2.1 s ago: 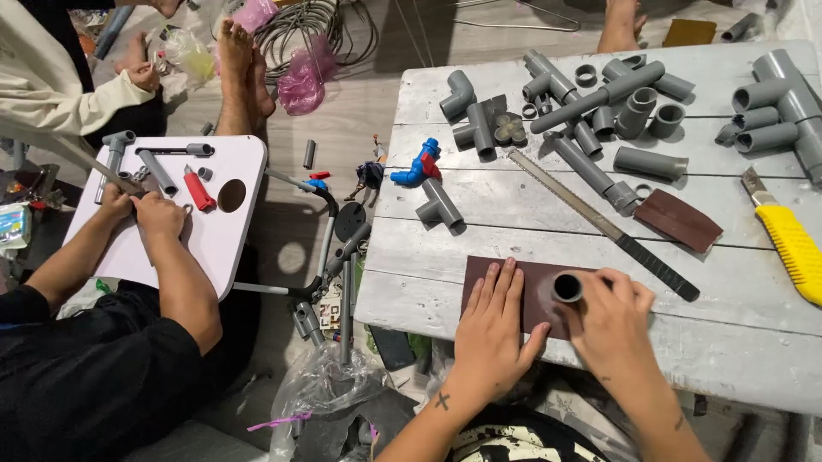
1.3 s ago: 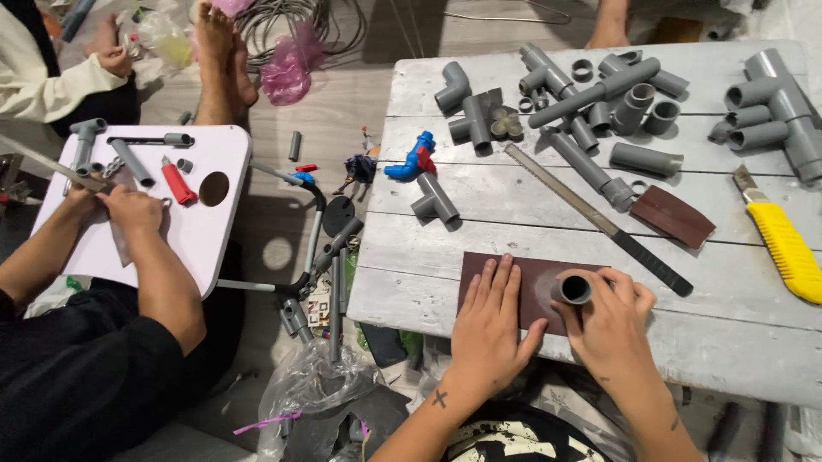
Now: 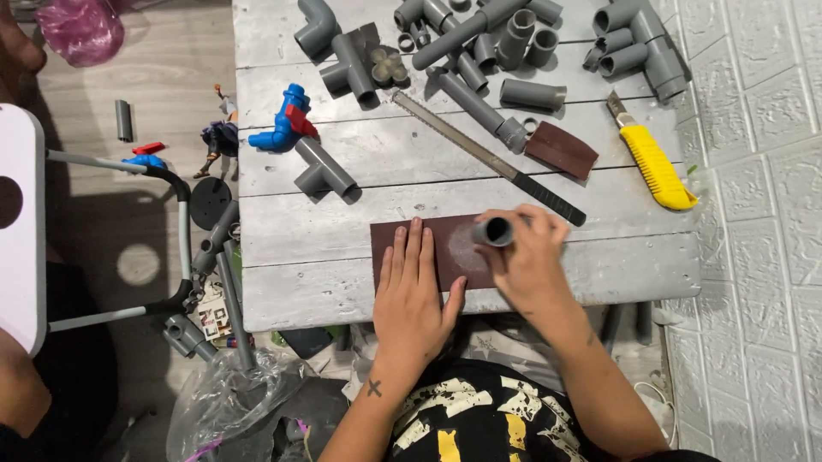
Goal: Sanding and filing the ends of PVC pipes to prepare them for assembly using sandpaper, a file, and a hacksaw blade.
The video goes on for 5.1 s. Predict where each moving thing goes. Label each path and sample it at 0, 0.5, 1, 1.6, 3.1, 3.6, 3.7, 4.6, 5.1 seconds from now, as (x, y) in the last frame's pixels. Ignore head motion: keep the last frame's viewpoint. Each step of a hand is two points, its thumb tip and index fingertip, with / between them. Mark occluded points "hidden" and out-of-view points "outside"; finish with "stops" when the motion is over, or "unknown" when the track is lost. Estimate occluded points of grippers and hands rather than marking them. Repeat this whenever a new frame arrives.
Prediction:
short gray PVC pipe: (493, 232) (505, 252) (480, 257) (503, 240) (483, 243) (487, 228) (497, 244) (436, 122) (445, 154)
left hand: (464, 275)/(428, 230) (464, 274)/(427, 229) (468, 275)/(429, 230) (465, 279)/(427, 233) (457, 270)/(431, 228) (455, 272)/(429, 231) (455, 271)/(427, 230) (452, 131)/(458, 83) (454, 132)/(471, 114)
right hand: (470, 243)/(475, 223) (479, 261)/(482, 241) (471, 265)/(463, 244) (480, 249)/(483, 232) (478, 257)/(472, 230) (472, 241)/(476, 219) (485, 253)/(486, 228) (495, 96)/(500, 53) (469, 130)/(473, 115)

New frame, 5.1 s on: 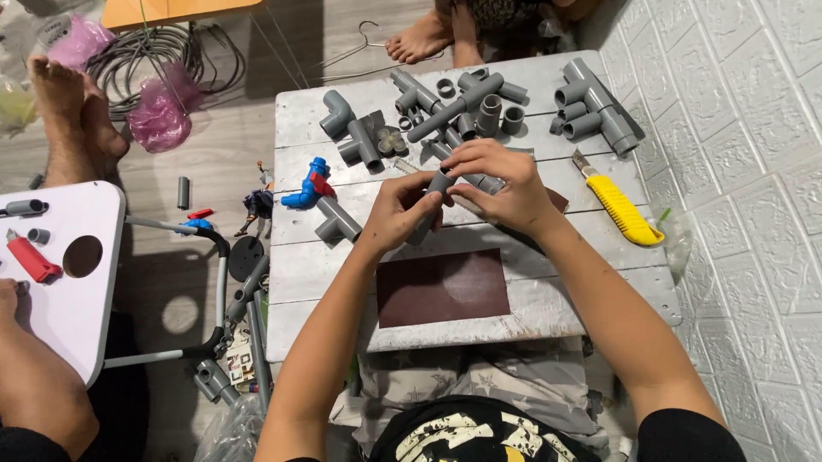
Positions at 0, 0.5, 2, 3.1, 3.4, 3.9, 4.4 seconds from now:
short gray PVC pipe: (429, 208) (432, 203) (423, 193) (418, 195) (418, 194) (428, 188) (424, 195)
small folded brown sandpaper: (552, 200) (552, 200) (521, 163) (439, 162) (441, 168) (443, 152) (452, 157)
left hand: (437, 191)/(452, 177) (440, 193)/(453, 179) (425, 179)/(426, 154) (426, 179)/(436, 172) (427, 179)/(436, 184) (429, 177)/(443, 175) (421, 178)/(446, 170)
right hand: (446, 188)/(448, 177) (451, 192)/(456, 184) (512, 171)/(501, 160) (471, 183)/(435, 151) (473, 186)/(434, 155) (481, 172)/(441, 141) (485, 169)/(453, 139)

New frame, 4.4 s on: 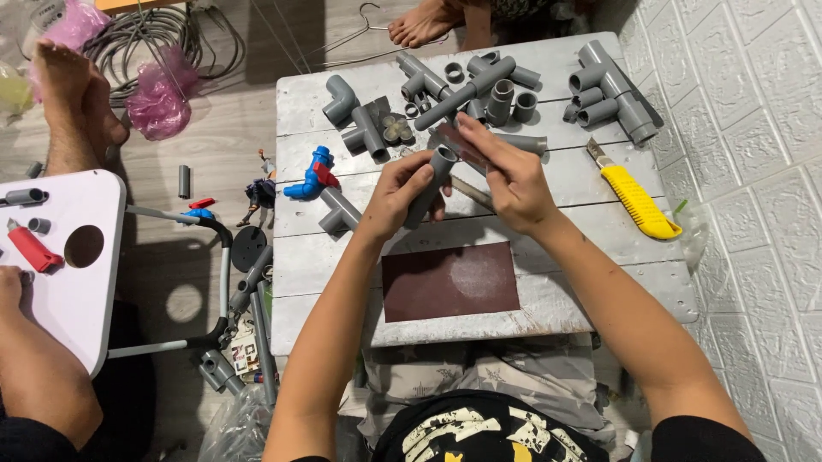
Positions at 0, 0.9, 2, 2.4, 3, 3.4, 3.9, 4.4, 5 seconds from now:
short gray PVC pipe: (430, 185) (427, 193) (449, 203) (439, 181) (446, 200) (440, 180) (442, 183) (444, 189) (445, 193)
left hand: (428, 167)/(453, 159) (433, 165)/(436, 193) (468, 178)/(458, 202) (441, 162)/(464, 167) (459, 171)/(453, 197) (437, 153)/(445, 183) (445, 155)/(459, 185) (452, 164)/(460, 186) (455, 170)/(457, 190)
right hand: (493, 157)/(460, 126) (470, 174)/(443, 150) (471, 170)/(443, 148) (487, 163)/(464, 135) (471, 172)/(443, 146) (481, 169)/(453, 142) (479, 170)/(454, 140) (476, 168)/(450, 141) (469, 168)/(442, 143)

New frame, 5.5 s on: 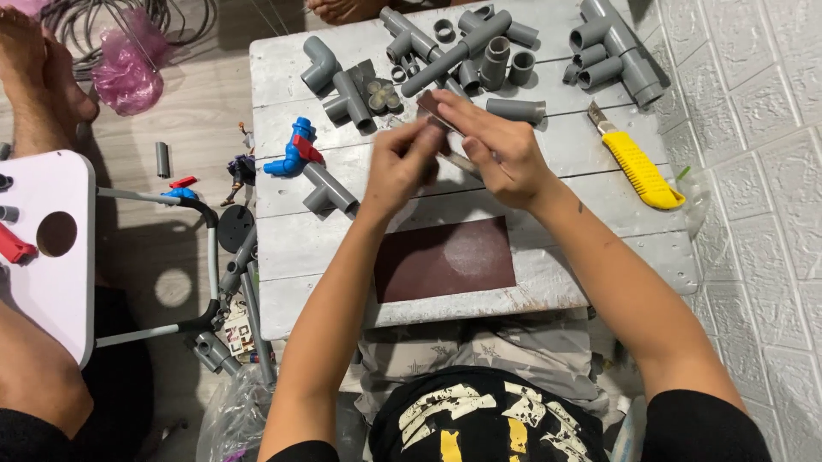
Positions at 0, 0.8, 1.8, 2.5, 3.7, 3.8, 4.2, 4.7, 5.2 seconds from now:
short gray PVC pipe: (426, 154) (435, 165) (430, 168) (416, 148) (420, 159) (424, 162) (433, 173) (419, 155) (403, 260)
small folded brown sandpaper: (439, 112) (437, 117) (435, 121) (438, 117) (430, 117) (430, 116) (427, 117) (442, 110) (540, 159)
left hand: (435, 131)/(448, 141) (448, 146)/(453, 160) (450, 151)/(454, 159) (419, 120)/(429, 154) (429, 138)/(431, 167) (437, 142)/(437, 170) (452, 153)/(453, 171) (423, 140)/(445, 141) (414, 286)/(445, 256)
right hand: (464, 138)/(436, 106) (461, 142)/(434, 115) (458, 147)/(429, 117) (462, 142)/(434, 110) (450, 148)/(428, 118) (451, 142)/(427, 113) (451, 145)/(427, 118) (472, 135)/(442, 115) (522, 190)/(519, 158)

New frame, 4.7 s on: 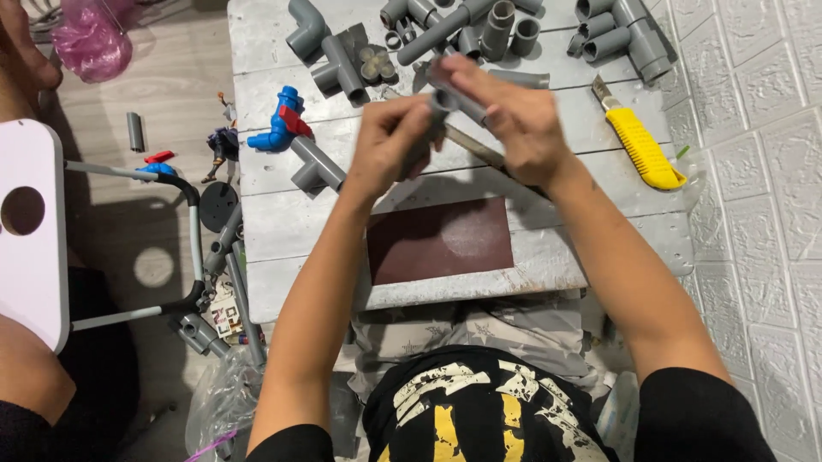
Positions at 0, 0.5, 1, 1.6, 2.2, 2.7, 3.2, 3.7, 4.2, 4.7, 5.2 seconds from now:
short gray PVC pipe: (425, 128) (418, 251) (444, 261) (453, 242) (455, 241) (436, 169) (388, 117) stops
large brown sandpaper sheet: (438, 240) (438, 240) (438, 240) (438, 240) (438, 240) (438, 240) (438, 240) (438, 240) (431, 233) (406, 250) (399, 248)
small folded brown sandpaper: (448, 77) (547, 133) (559, 145) stops
left hand: (428, 111)/(451, 112) (423, 273)/(454, 240) (435, 273)/(471, 252) (441, 233)/(435, 218) (441, 232)/(435, 215) (389, 229)/(397, 217) (378, 245)/(388, 239) (333, 257)/(333, 231) (378, 217)/(371, 197) (390, 253)/(379, 223) (380, 252)/(372, 231)
right hand: (483, 106)/(451, 82) (529, 166)/(527, 131) (500, 246)/(495, 226) (477, 243)/(459, 240) (480, 243)/(458, 236) (445, 164)/(432, 145) (399, 149)/(396, 127) (450, 239)/(396, 223) (454, 244)/(418, 205) (421, 143)/(393, 92) (472, 171)/(477, 166)

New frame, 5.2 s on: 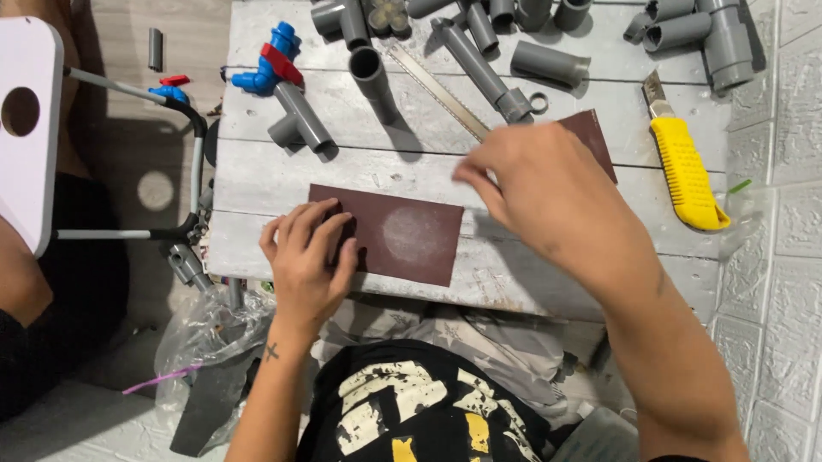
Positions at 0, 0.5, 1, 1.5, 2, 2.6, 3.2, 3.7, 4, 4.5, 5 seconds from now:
short gray PVC pipe: (372, 83) (372, 83) (393, 89) (434, 214) (425, 217) (425, 233) (428, 219) (451, 242) (400, 226) (435, 240) (450, 228)
large brown sandpaper sheet: (383, 235) (396, 244) (397, 233) (382, 216) stops
left hand: (353, 240)/(348, 216) (327, 243)/(335, 253) (414, 254)/(393, 204) (402, 241)/(376, 191) (406, 239)/(376, 190) (405, 239)/(376, 189) (403, 239)/(374, 189) (392, 252)/(359, 190) (389, 248)/(364, 187) stops
right hand: (461, 176)/(470, 169) (514, 210)/(513, 163) (410, 131)/(393, 87) (427, 230)/(416, 199) (421, 231)/(417, 208) (420, 247)/(419, 224) (423, 234)/(421, 212) (439, 254)/(441, 222) (391, 238)/(389, 218) (422, 247)/(425, 227) (436, 238)/(443, 215)

